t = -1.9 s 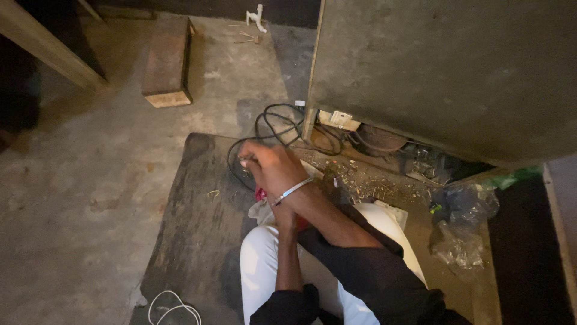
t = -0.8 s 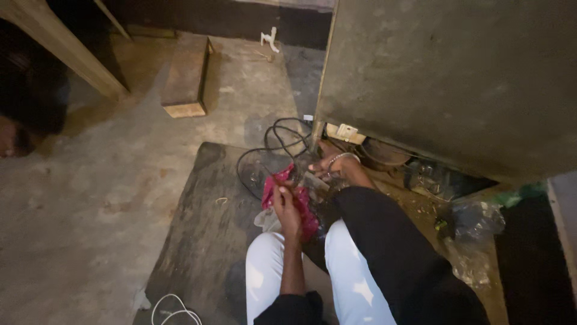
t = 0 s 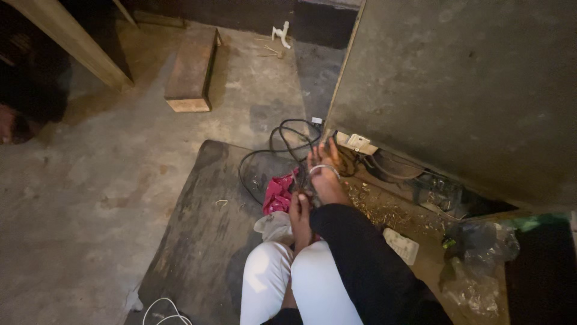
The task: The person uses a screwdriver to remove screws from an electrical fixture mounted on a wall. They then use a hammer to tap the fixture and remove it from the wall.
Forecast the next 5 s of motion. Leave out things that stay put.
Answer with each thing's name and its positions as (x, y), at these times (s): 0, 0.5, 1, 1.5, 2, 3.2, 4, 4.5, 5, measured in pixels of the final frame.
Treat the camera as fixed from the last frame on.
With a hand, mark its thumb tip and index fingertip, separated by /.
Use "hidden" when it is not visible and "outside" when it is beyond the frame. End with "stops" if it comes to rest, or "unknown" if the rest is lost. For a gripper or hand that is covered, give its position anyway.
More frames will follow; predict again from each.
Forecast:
red-handled screwdriver: (298, 187) (295, 187) (294, 185) (294, 187) (294, 187) (314, 184) (315, 190) (311, 186) (312, 182)
left hand: (302, 195)/(309, 196) (298, 192)/(307, 193) (297, 191)/(306, 192) (298, 192)/(307, 190) (297, 193)/(308, 193) (315, 193)/(312, 179) (325, 204)/(320, 188) (314, 207)/(310, 192) (316, 200)/(311, 185)
right hand: (322, 146)/(331, 140) (326, 149)/(338, 146) (324, 137)/(323, 135) (325, 139)/(320, 127) (323, 135)/(318, 127) (321, 145)/(318, 140) (326, 146)/(324, 146) stops

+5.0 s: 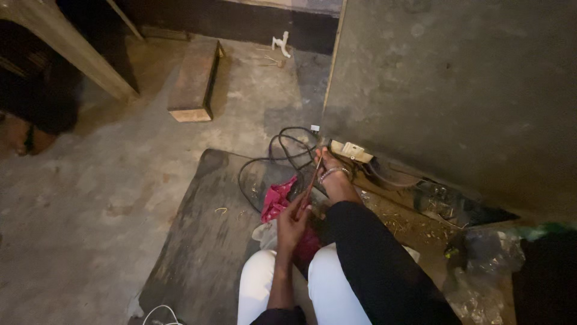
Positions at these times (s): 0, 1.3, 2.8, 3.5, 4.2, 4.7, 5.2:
left hand: (310, 208)/(306, 193) (306, 209)/(304, 191) (305, 206)/(299, 196) (310, 204)/(309, 196) (309, 204)/(301, 196) (299, 204)/(310, 198) (312, 206)/(306, 191)
right hand: (324, 147)/(319, 151) (325, 148)/(320, 149) (321, 158)/(320, 160) (317, 160)/(319, 162) (320, 156)/(319, 161) (324, 156)/(323, 159) (317, 159)/(318, 163)

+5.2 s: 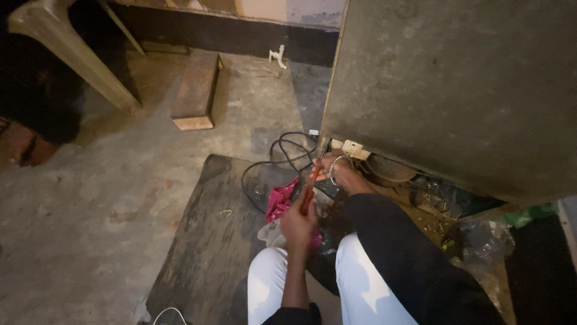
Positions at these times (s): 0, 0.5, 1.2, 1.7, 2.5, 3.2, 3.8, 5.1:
left hand: (313, 201)/(306, 187) (314, 202)/(307, 193) (313, 203)/(308, 195) (301, 200)/(313, 196) (311, 199)/(312, 192) (314, 200)/(318, 194) (301, 201)/(313, 196) (304, 197)/(310, 194)

